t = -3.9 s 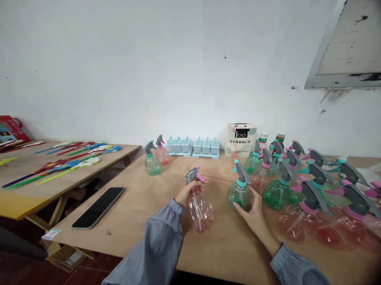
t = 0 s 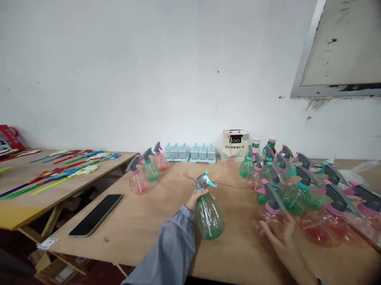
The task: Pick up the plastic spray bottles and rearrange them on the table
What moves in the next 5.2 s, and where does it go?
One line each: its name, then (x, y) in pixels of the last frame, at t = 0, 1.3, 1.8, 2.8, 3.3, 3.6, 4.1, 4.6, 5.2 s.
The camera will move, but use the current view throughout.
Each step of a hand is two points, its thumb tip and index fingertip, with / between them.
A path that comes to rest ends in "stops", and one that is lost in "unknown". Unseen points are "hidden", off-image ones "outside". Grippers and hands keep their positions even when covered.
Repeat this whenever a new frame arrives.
green spray bottle: (208, 212) (212, 218) (211, 214) (150, 205) (123, 201) (124, 199) (125, 196) stops
pink spray bottle: (271, 219) (239, 194) (239, 194) (239, 194) (238, 193) (238, 194) (238, 194) (235, 195) (214, 201)
right hand: (262, 220)/(277, 207) (233, 196)/(244, 184) (233, 197)/(244, 185) (233, 197)/(244, 185) (233, 197)/(244, 185) (233, 197)/(244, 185) (233, 197)/(244, 185) (233, 199)/(238, 185) (254, 197)/(258, 184)

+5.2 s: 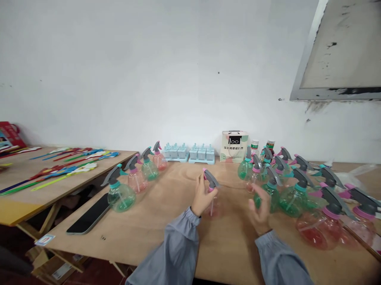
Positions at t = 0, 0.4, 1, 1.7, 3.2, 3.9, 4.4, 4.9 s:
pink spray bottle: (211, 201) (203, 197) (210, 208) (207, 208) hidden (175, 168) (173, 163) (170, 159)
green spray bottle: (268, 193) (259, 191) (239, 194) (238, 194) (238, 193) (237, 195) (233, 196) (233, 195)
left hand: (216, 188)/(208, 172) (206, 184)/(202, 173) (205, 182)/(208, 181) (198, 181)/(203, 176) unknown
right hand: (250, 198)/(255, 185) (250, 190)/(266, 182) (233, 196)/(245, 183) (233, 196)/(244, 183) (234, 196)/(244, 184) (232, 197)/(242, 186) (231, 200)/(239, 187) (230, 200)/(239, 187)

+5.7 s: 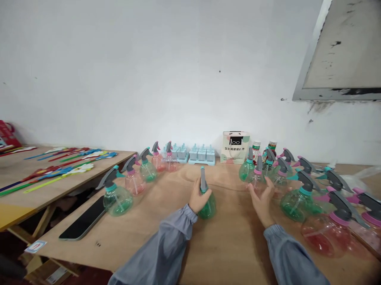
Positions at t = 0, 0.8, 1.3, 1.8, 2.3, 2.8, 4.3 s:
pink spray bottle: (257, 181) (239, 190) (235, 195) stops
right hand: (249, 186)/(264, 177) (234, 197)/(245, 183) (232, 205)/(241, 187) stops

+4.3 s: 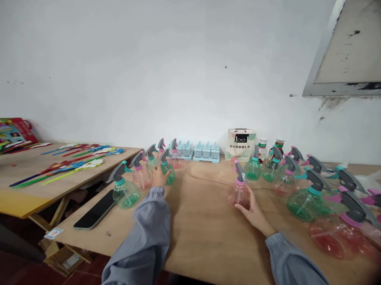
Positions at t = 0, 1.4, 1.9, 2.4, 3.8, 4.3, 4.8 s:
pink spray bottle: (239, 192) hidden (209, 200) (213, 202) (211, 206) stops
green spray bottle: (253, 166) (253, 166) (253, 168) (243, 184) (237, 194) stops
right hand: (237, 202)/(245, 185) (229, 204)/(234, 187) (247, 170)/(259, 169) (239, 191)/(250, 183) (237, 204)/(244, 191) stops

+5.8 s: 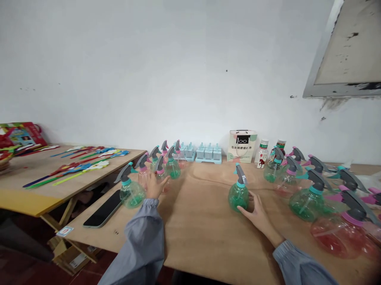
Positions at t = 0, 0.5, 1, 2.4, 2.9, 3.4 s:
green spray bottle: (239, 194) (238, 194) (237, 195) (212, 207) (211, 211) (209, 215)
pink spray bottle: (339, 230) (339, 230) (339, 230) (260, 207) (242, 192) (244, 194)
right hand: (239, 205)/(246, 192) (239, 205)/(246, 192) (237, 206)/(244, 193) (261, 214)/(267, 199) (241, 196)/(246, 183) (243, 199)/(248, 185)

